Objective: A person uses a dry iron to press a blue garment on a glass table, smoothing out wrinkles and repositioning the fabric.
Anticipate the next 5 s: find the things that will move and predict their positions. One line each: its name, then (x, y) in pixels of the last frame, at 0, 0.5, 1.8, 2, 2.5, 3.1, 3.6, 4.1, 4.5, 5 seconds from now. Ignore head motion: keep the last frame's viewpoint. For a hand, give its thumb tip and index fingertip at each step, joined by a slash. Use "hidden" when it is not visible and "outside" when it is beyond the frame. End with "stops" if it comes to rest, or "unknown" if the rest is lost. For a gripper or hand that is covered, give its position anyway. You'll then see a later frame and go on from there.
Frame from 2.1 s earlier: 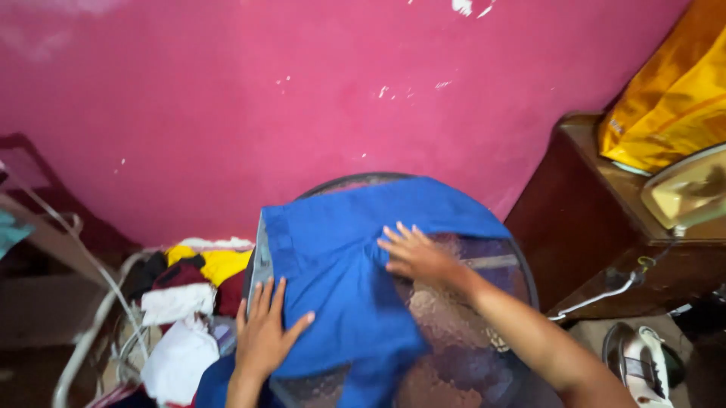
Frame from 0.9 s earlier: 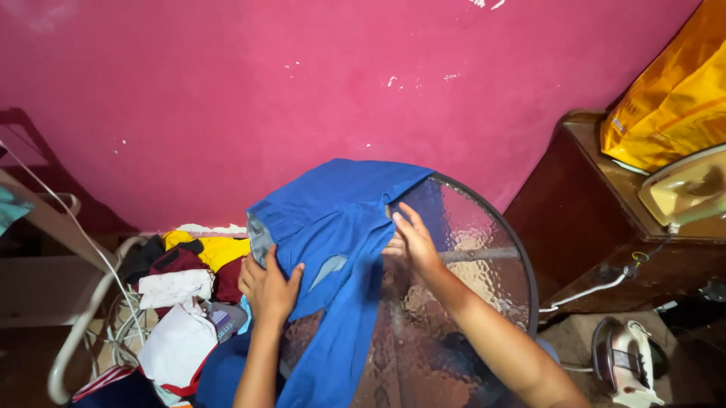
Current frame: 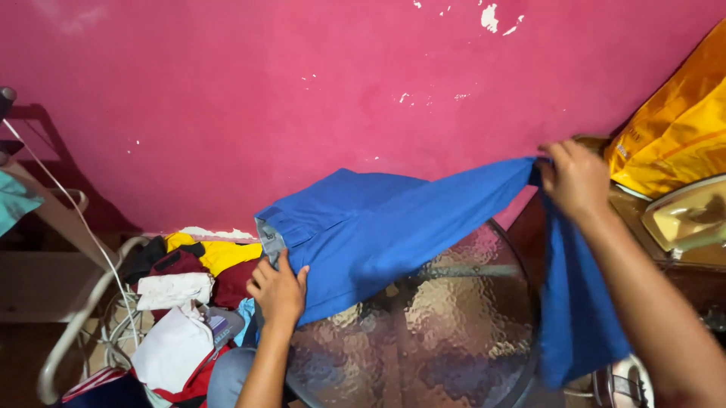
blue trousers: (380, 232) (371, 244) (334, 280) (335, 275) (337, 266) stops
yellow dry iron: (689, 219) (689, 219) (689, 219) (689, 219) (689, 219) (665, 217) (566, 196) (397, 238) (397, 223) (383, 217)
left hand: (307, 270)/(282, 251) (294, 275)/(271, 258) (169, 357)/(104, 332) (161, 347)/(95, 323) (276, 322)/(246, 304) (389, 331)/(375, 292) (409, 355)/(381, 302) (384, 332)/(368, 301) (349, 299)/(316, 267) (350, 299)/(310, 267)
right hand: (544, 168)/(542, 148) (509, 245)/(513, 236) (499, 235)/(494, 239) (508, 220)/(508, 221) (472, 243)/(473, 222) (683, 216)/(674, 219) (568, 196)/(588, 199) (384, 228)/(405, 223) (388, 216)/(406, 211) (366, 211)/(385, 177)

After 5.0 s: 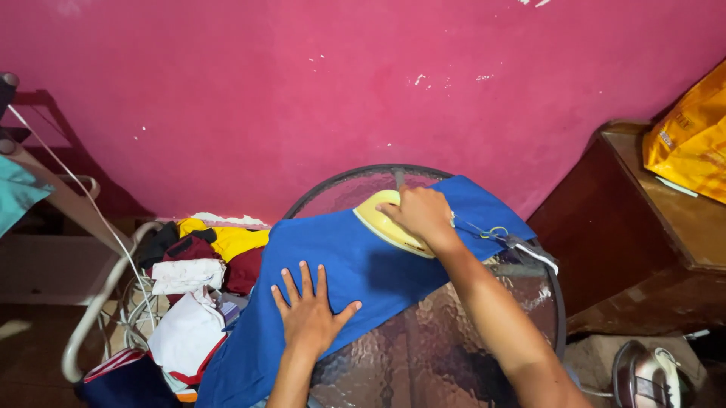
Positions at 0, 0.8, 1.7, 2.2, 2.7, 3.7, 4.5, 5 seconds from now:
yellow dry iron: (397, 223) (411, 225) (424, 259) (433, 267) (445, 264) (455, 266) (428, 264) (445, 269)
left hand: (360, 303)/(318, 266) (368, 313)/(316, 266) (370, 323)/(318, 272) (366, 333)/(317, 273) (365, 339)/(318, 276) (360, 334)/(314, 272) (379, 332)/(340, 276) (376, 328)/(330, 277)
right hand: (378, 209)/(400, 171) (392, 219)/(418, 210) (405, 256)/(425, 243) (418, 261)/(435, 255) (429, 252)/(448, 255) (434, 254)/(451, 257) (401, 249)/(425, 251) (429, 249)/(449, 256)

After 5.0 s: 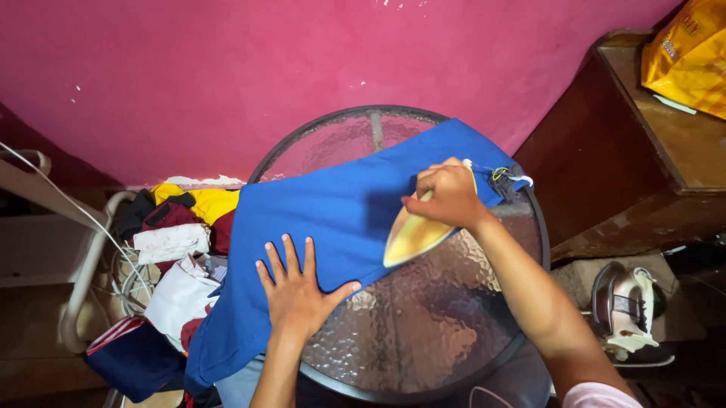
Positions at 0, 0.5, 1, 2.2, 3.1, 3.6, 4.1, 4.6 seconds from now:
blue trousers: (320, 231) (325, 233) (326, 245) (332, 252) (326, 236) (327, 246) stops
yellow dry iron: (422, 221) (453, 203) (442, 200) (427, 187) (440, 173) (429, 173) (413, 175) (414, 174)
left hand: (358, 284)/(305, 237) (341, 271)/(293, 237) (341, 277)/(293, 237) (343, 260)/(312, 217) (371, 235)/(352, 190) (327, 269)/(304, 223) (358, 284)/(328, 234) (360, 291)/(327, 237)
right hand: (407, 198)/(428, 204) (429, 197)/(455, 188) (418, 192)/(437, 183) (431, 178)/(438, 153) (442, 169)/(447, 136) (441, 171)/(440, 138) (429, 177)/(423, 145) (430, 178)/(420, 144)

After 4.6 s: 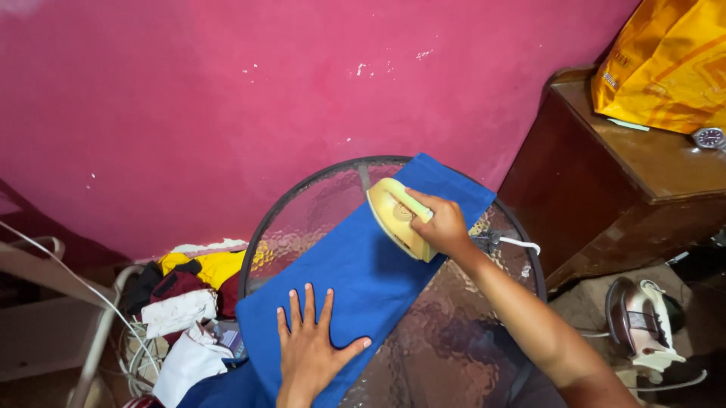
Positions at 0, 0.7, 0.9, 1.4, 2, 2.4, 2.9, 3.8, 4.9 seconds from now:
yellow dry iron: (404, 219) (386, 245) (386, 231) (429, 211) (420, 244) (409, 255) (430, 213) (416, 217) (416, 196)
left hand: (368, 339)/(329, 288) (369, 343)/(329, 290) (369, 343)/(328, 290) (373, 346)/(328, 287) (371, 350)/(312, 295) (371, 350)/(313, 292) (371, 351)/(317, 293) (369, 367)/(329, 310) (410, 280)/(395, 248)
right hand: (419, 220)/(405, 191) (406, 237)/(391, 215) (406, 232)/(389, 204) (446, 215)/(439, 186) (442, 246)/(434, 217) (429, 256)/(420, 230) (445, 216)/(439, 187) (434, 219)/(426, 189) (428, 193)/(424, 168)

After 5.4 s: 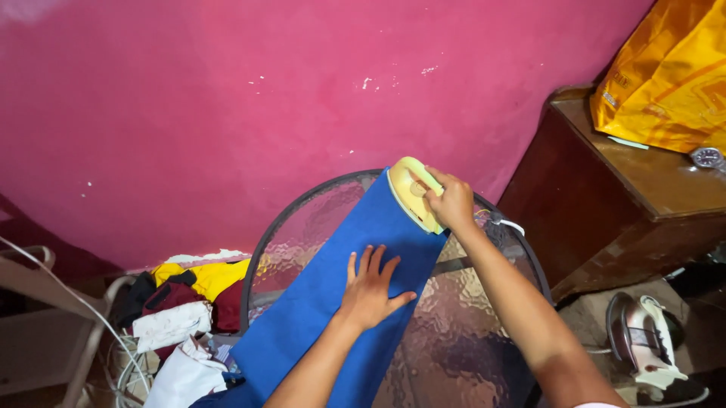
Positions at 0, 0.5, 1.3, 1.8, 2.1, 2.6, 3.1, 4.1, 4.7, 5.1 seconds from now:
blue trousers: (323, 323) (322, 342) (321, 335) stops
yellow dry iron: (419, 195) (428, 225) (423, 212) (425, 215) (429, 214) (422, 216) (424, 215) (429, 204) (425, 226) (432, 221)
left hand: (415, 295)/(397, 262) (420, 298)/(399, 262) (395, 279)/(381, 262) (393, 279)/(381, 261) (393, 280)/(381, 262) (392, 280)/(381, 260) (393, 280)/(381, 260) (392, 280)/(380, 260) (390, 277)/(376, 255) (391, 278)/(376, 255)
right hand: (430, 192)/(426, 168) (440, 224)/(435, 196) (435, 211)/(431, 187) (436, 209)/(432, 182) (438, 216)/(436, 190) (435, 212)/(430, 186) (434, 214)/(430, 188) (438, 202)/(437, 178) (427, 242)/(422, 204) (423, 239)/(427, 209)

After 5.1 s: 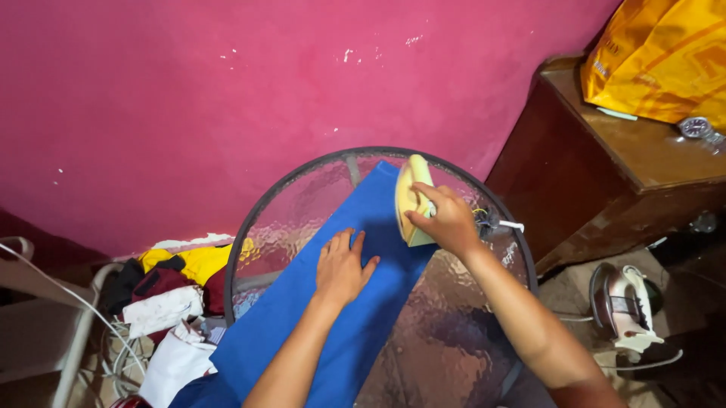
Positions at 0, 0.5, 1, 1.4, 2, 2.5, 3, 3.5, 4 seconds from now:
yellow dry iron: (416, 201) (436, 212) (427, 216) (447, 195) (424, 213) (449, 205) (426, 221) (425, 212) (425, 219)
left hand: (376, 260)/(361, 237) (377, 260)/(361, 236) (377, 260)/(362, 237) (376, 245)/(359, 221) (394, 256)/(364, 221) (403, 266)/(365, 221) stops
right hand: (408, 219)/(411, 188) (437, 222)/(433, 200) (430, 218)/(425, 196) (453, 201)/(452, 180) (423, 228)/(421, 198) (447, 217)/(447, 190) (436, 225)/(426, 198) (424, 229)/(425, 200) (435, 223)/(428, 203)

